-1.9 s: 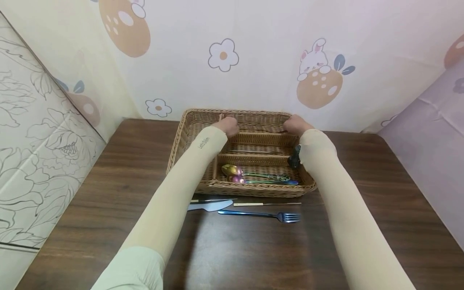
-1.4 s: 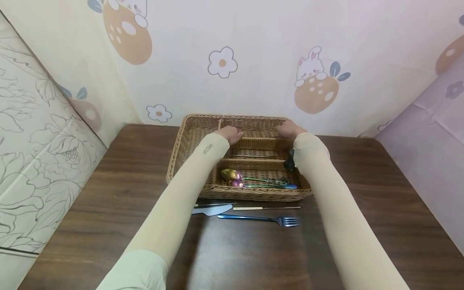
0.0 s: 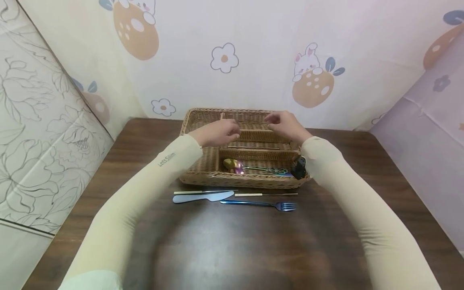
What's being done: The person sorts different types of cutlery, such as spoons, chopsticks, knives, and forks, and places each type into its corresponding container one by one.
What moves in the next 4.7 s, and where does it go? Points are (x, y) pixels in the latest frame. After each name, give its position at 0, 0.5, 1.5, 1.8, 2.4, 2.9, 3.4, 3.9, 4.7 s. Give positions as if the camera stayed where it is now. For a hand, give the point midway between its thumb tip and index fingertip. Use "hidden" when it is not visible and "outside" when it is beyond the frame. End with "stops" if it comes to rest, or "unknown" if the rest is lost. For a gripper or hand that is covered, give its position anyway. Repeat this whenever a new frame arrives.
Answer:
blue metal fork: (258, 204) (258, 204) (258, 204) (258, 204) (258, 204) (256, 204) (256, 203) (256, 203) (256, 192)
left hand: (247, 136) (235, 156) (232, 197) (234, 201) (237, 203) (238, 204) (238, 202) (235, 203) (227, 194)
right hand: (274, 122) (273, 136) (270, 181) (272, 190) (280, 201) (289, 207) (293, 208) (293, 208) (290, 197)

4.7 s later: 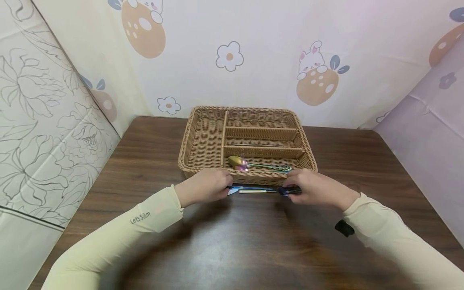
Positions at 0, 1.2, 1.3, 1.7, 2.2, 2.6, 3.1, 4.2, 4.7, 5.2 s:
blue metal fork: (260, 188) (258, 156) (259, 153) (259, 146) (258, 140) (258, 135) (258, 129) (260, 119) stops
left hand: (232, 190) (233, 158) (234, 156) (235, 150) (237, 142) (236, 138) (237, 131) (238, 120) stops
right hand: (294, 193) (294, 159) (294, 156) (294, 148) (295, 140) (296, 135) (295, 129) (299, 116) stops

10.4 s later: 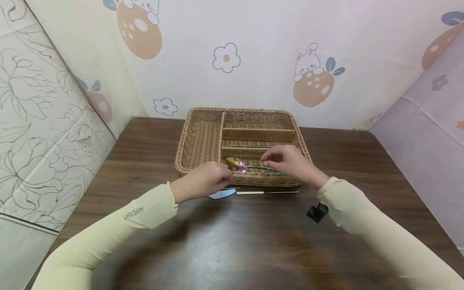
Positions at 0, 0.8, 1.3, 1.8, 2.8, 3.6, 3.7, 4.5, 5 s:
cream-handled metal chopstick: (268, 193) (268, 193) (267, 192) (265, 193) (260, 189) (260, 134) (259, 133) (259, 129) (258, 133)
left hand: (237, 183) (245, 193) (246, 195) (247, 195) (237, 188) (235, 135) (236, 133) (240, 130) (235, 132)
right hand: (271, 163) (280, 191) (289, 197) (291, 195) (286, 190) (291, 138) (291, 135) (292, 129) (289, 132)

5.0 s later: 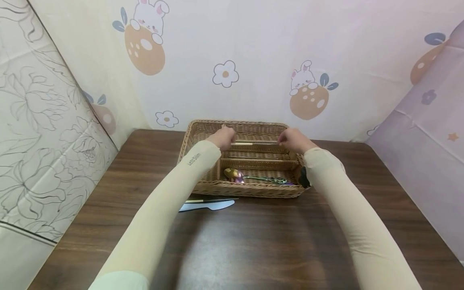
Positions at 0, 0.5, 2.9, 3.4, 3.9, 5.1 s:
cream-handled metal chopstick: (256, 144) (256, 147) (255, 158) stops
left hand: (234, 143) (236, 147) (239, 154) (240, 156) (239, 149) (203, 191)

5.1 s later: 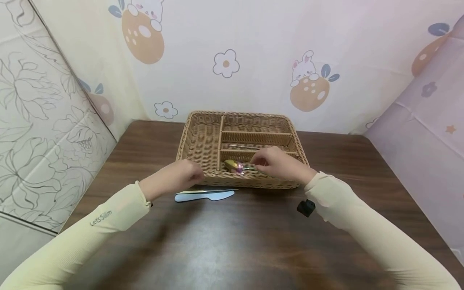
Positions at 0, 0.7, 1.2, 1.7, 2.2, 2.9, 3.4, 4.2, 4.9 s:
light blue plastic knife: (204, 196) (204, 196) (204, 195) (205, 197) (206, 199) (207, 201) (210, 199) (215, 175) (215, 147)
left hand: (204, 182) (188, 198) (188, 200) (191, 203) (192, 203) (193, 204) (195, 203) (199, 187) (203, 166)
right hand: (259, 166) (235, 197) (231, 201) (233, 199) (237, 196) (238, 201) (241, 197) (245, 164) (239, 125)

